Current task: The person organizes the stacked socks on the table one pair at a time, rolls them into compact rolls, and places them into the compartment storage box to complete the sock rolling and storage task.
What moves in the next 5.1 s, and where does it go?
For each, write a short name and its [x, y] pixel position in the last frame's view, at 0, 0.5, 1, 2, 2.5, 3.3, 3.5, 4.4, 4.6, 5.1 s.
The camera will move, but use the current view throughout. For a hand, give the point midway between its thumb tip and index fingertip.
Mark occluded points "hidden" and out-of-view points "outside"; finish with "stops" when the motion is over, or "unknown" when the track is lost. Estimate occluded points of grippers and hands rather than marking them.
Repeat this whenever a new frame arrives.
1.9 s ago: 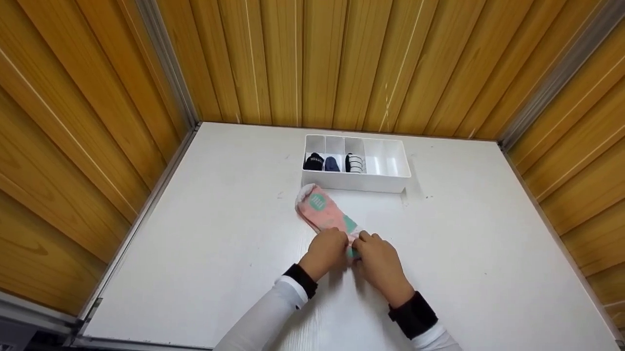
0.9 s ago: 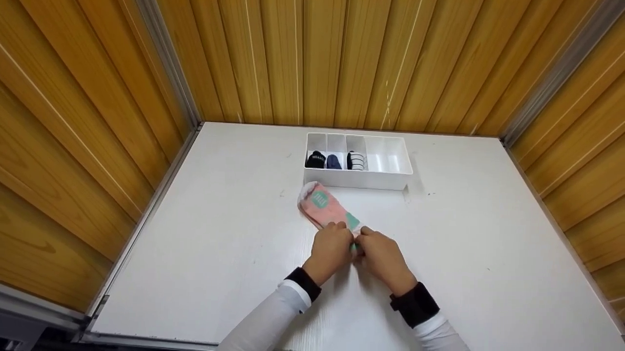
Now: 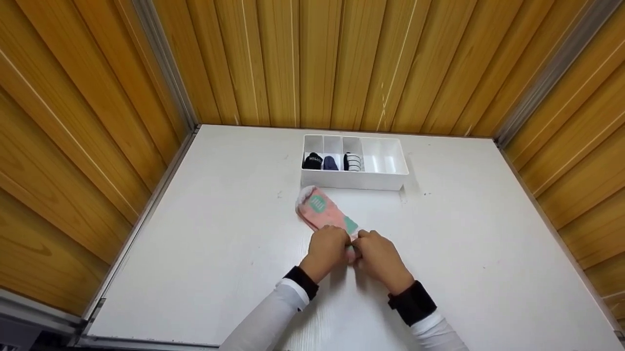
pink and mint pair of socks: [331, 219] [332, 221] [333, 220] [333, 220] [333, 219] [338, 224] [340, 224] stops

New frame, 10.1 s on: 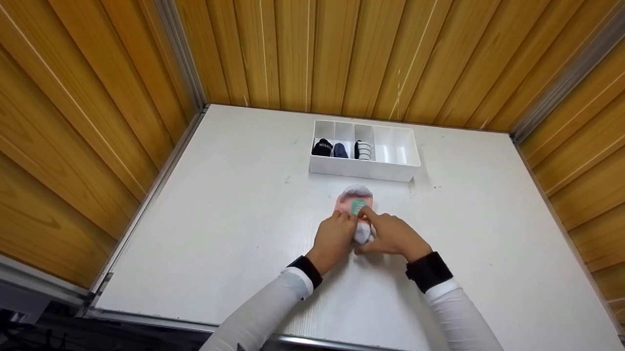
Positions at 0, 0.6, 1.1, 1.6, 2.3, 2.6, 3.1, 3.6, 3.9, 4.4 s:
right hand: [364, 238] [367, 237] [365, 232] [366, 231] [363, 231] [362, 231] [361, 230] [359, 227] [363, 228] [361, 224]

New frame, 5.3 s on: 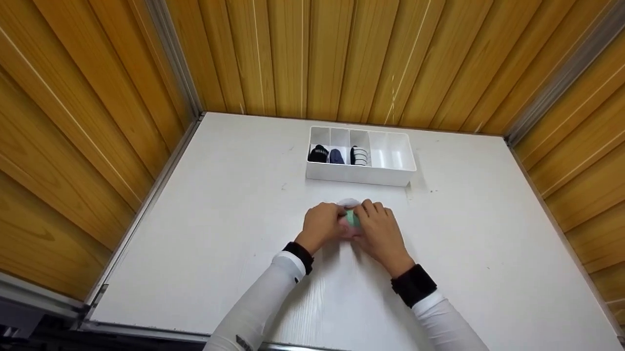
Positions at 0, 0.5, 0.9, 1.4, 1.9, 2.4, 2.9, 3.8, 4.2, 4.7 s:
left hand: [353, 227] [350, 225] [350, 223] [352, 227] [351, 223] [356, 231] [350, 228] [350, 226] [334, 185] [318, 166]

